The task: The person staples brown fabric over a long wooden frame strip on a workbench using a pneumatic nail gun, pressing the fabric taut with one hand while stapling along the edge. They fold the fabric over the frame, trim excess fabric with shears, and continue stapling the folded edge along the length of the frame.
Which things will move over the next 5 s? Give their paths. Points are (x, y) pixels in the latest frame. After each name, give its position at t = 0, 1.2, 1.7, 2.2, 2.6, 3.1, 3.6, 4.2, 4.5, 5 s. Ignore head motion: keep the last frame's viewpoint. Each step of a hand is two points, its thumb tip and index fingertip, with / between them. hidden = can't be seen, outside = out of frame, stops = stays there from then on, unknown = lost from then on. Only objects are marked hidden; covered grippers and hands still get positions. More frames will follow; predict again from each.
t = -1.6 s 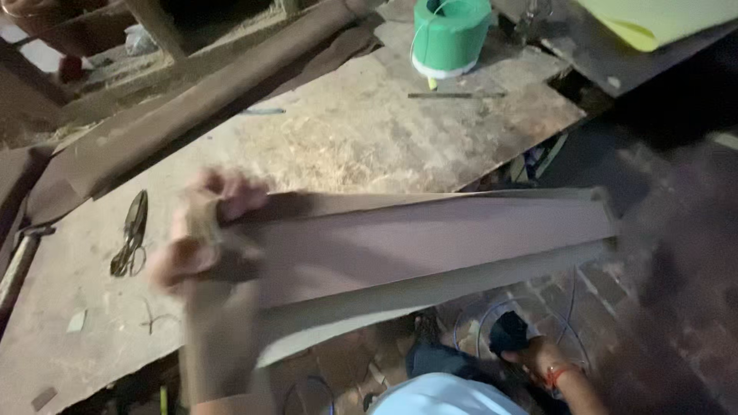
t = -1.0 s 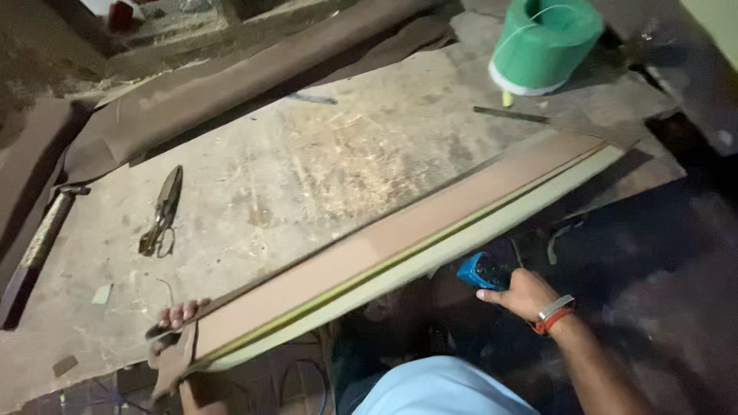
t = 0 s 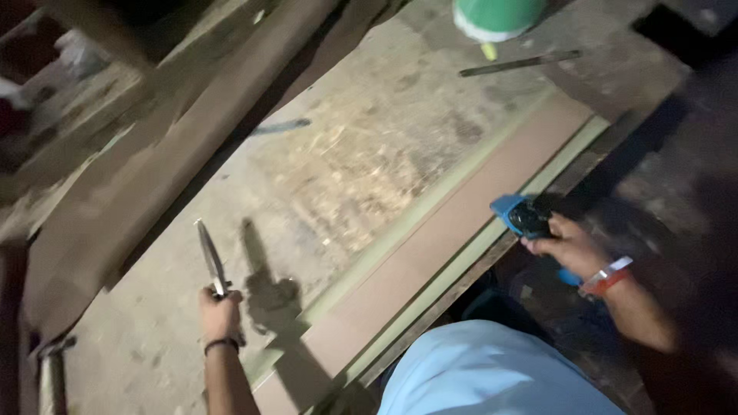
long wooden frame strip covered in brown fabric: (427, 248) (427, 248) (427, 248) (427, 248) (463, 252) (461, 252) (470, 267) (442, 282) (457, 274) (447, 300)
blue pneumatic nail gun: (530, 222) (616, 62) stops
large shears with brass handles: (217, 277) (485, 213) (544, 176) (624, 196) (608, 216) (610, 212) (631, 193) (596, 205) (597, 215) (554, 255)
left hand: (238, 294)/(221, 288) (486, 222)/(474, 228) (557, 177)/(552, 181) (533, 193)/(523, 195) (545, 179)/(544, 183) (545, 184)/(544, 186) (568, 212)/(566, 215) (566, 230)/(561, 230) (593, 240)/(586, 233) (513, 179)/(495, 187)
right hand: (528, 244)/(524, 226) (530, 143)/(523, 131) (600, 199)/(571, 204) (633, 239)/(645, 244) (631, 256)/(627, 267) (610, 243)/(630, 255) (657, 183)/(673, 204) (631, 209)/(642, 218) (619, 247)/(631, 263) (562, 294)/(550, 313)

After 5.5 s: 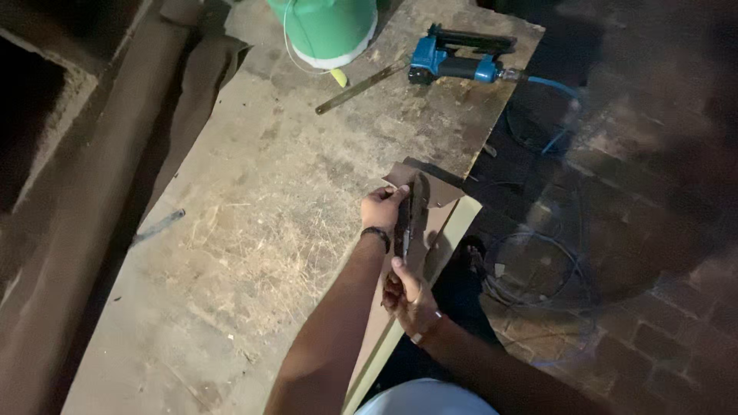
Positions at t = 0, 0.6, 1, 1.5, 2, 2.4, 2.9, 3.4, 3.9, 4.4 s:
long wooden frame strip covered in brown fabric: (363, 369) (369, 365) (312, 383) (308, 388) (314, 366) (327, 350) (313, 307) (290, 340) (287, 361) (295, 357)
large shears with brass handles: (407, 242) (424, 235) (458, 199) (431, 178) (387, 265) (320, 359) (308, 334) outside outside outside
left hand: (404, 189)/(399, 198) (403, 193)/(398, 204) (411, 201)/(404, 210) (388, 207)/(379, 207) outside outside (300, 399)/(245, 364) outside outside outside
right hand: (397, 258)/(400, 280) (424, 262)/(433, 279) (489, 197)/(498, 227) (451, 200)/(476, 200) (417, 274)/(436, 264) (356, 369)/(375, 356) (343, 354)/(360, 345) outside/(289, 402) outside outside

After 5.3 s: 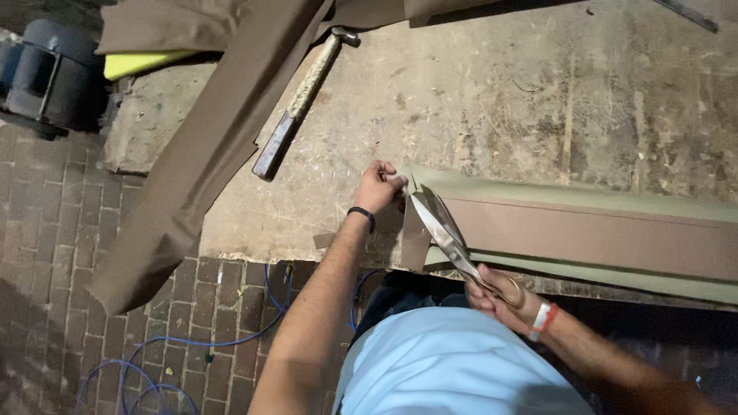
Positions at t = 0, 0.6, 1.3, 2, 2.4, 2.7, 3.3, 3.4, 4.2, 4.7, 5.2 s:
long wooden frame strip covered in brown fabric: (652, 240) (652, 239) (653, 234) (659, 257) (645, 241) (639, 230) (625, 234) (622, 233) (605, 262) (671, 270) (653, 256)
large shears with brass handles: (455, 248) (426, 216) (421, 209) (518, 241) (473, 230) (474, 229) (442, 173) (425, 184) (379, 128) (370, 144) (370, 144)
angular pale green fabric scrap: hidden (400, 181) (394, 181) (340, 200) stops
small pale green fabric scrap: hidden hidden hidden hidden hidden hidden hidden hidden (334, 228) (351, 261) (351, 261)
left hand: (405, 179)/(391, 173) (398, 175)/(381, 161) (386, 176)/(371, 165) (420, 244)/(411, 233) (417, 249)/(414, 243) (411, 252)/(410, 245) (385, 227)/(379, 224) (386, 226)/(381, 223) (349, 231)/(332, 214) (472, 233)/(475, 225) (569, 266)/(592, 227)
right hand: (483, 266)/(483, 296) (431, 233)/(428, 260) (419, 230)/(424, 251) (560, 246)/(573, 258) (508, 241)/(531, 238) (507, 242)/(522, 245) (484, 167)/(469, 136) (456, 174)/(442, 147) (397, 152)/(409, 141) (558, 291)/(564, 284) (603, 382)/(606, 379)

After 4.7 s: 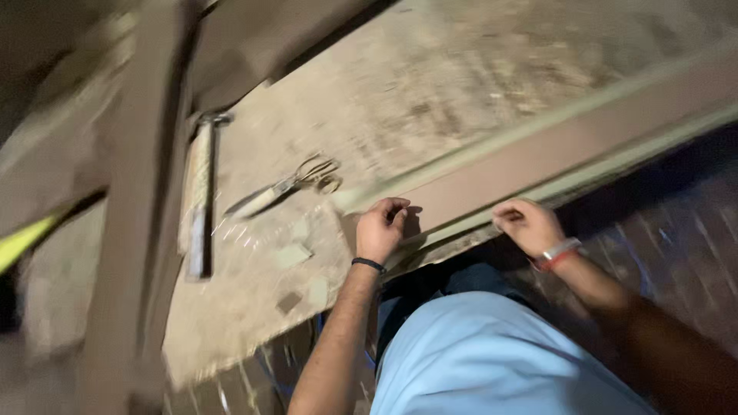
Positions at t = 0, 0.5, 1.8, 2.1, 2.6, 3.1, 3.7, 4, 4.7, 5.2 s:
long wooden frame strip covered in brown fabric: (553, 156) (544, 154) (506, 170) (532, 152) (568, 183) (578, 176) (572, 176) (598, 149) (532, 160) (505, 171)
left hand: (404, 212)/(403, 204) (493, 195)/(490, 157) (611, 150)/(614, 100) (630, 114)/(626, 76) (682, 69)/(684, 78) (708, 79)/(700, 86) (671, 73)/(643, 81) (677, 65)/(651, 72) (674, 66)/(651, 60) (677, 72)/(655, 63)
right hand: (495, 219)/(497, 211) (569, 268)/(570, 265) (675, 100)/(688, 86) (647, 54)/(646, 59) (674, 98)/(702, 79) (714, 93)/(699, 102) (651, 88)/(649, 84) (689, 66)/(683, 67) (717, 86)/(717, 92) (710, 85)/(714, 88)

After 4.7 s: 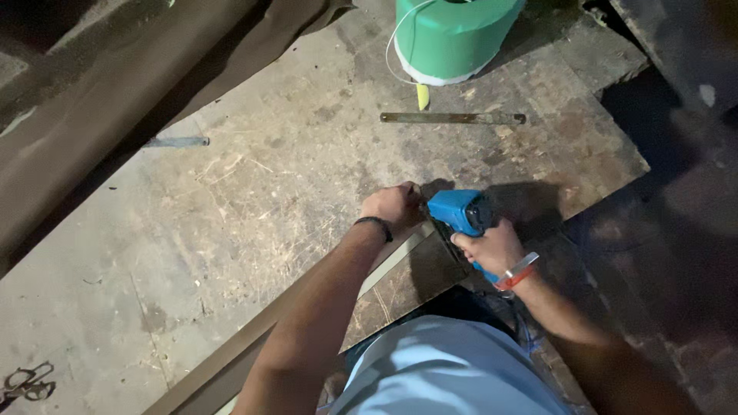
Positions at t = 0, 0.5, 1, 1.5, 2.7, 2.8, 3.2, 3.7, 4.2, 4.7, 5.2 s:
long wooden frame strip covered in brown fabric: (259, 340) (239, 348) (243, 330) (251, 332) (246, 337) (244, 333) (237, 337) (240, 341) (242, 337) (238, 343) (249, 329)
blue pneumatic nail gun: (467, 221) (461, 221) (497, 185) (512, 179) (512, 179) (512, 179) (512, 179) (495, 186) (456, 201) (453, 193) (435, 232)
left hand: (423, 210)/(411, 196) (428, 214)/(417, 197) (411, 197)/(401, 177) (393, 222)/(375, 193) (416, 229)/(410, 185) (425, 231)/(412, 188) (417, 207)/(410, 193) (418, 197)/(410, 189) (417, 195)/(415, 188) (400, 191)/(392, 172) (251, 366)/(211, 313)
right hand: (455, 239)/(462, 240) (451, 236)/(463, 233) (487, 206)/(505, 203) (453, 217)/(446, 217) (414, 213)/(422, 225) (416, 211)/(423, 220) (435, 194)/(433, 196) (488, 212)/(513, 198) (462, 226)/(477, 218) (452, 218)/(472, 223) (437, 253)/(460, 261)

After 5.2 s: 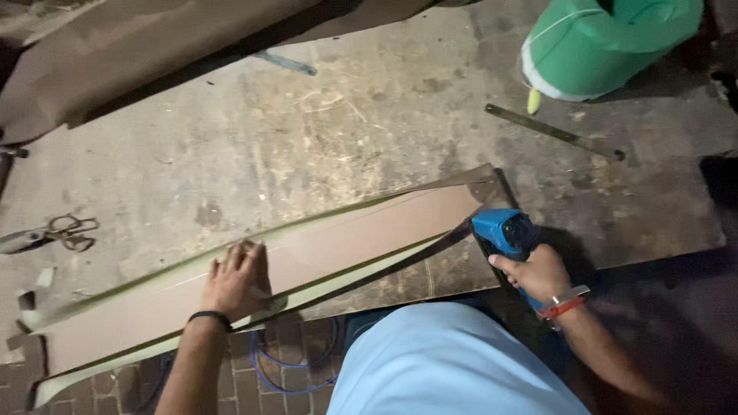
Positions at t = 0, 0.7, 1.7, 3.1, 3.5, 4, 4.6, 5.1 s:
long wooden frame strip covered in brown fabric: (288, 265) (418, 220) (403, 201) (352, 199) (325, 209) (343, 201) (390, 201) (379, 196)
blue pneumatic nail gun: (507, 239) (479, 263) (454, 243) (323, 279) (323, 279) (323, 279) (323, 279) (343, 263)
left hand: (279, 300)/(261, 237) (356, 226)/(349, 202) (239, 240)/(238, 229) (229, 226)/(239, 216) (223, 228)/(229, 216) (215, 228)/(218, 212) (241, 226)/(249, 210) (244, 230)/(249, 205)
right hand: (494, 260)/(512, 275) (470, 286)/(487, 277) (469, 264)/(473, 235) (219, 217)/(212, 213) (197, 229)/(209, 218) (224, 223)/(228, 235) (285, 265)/(284, 248) (362, 280)/(388, 259)

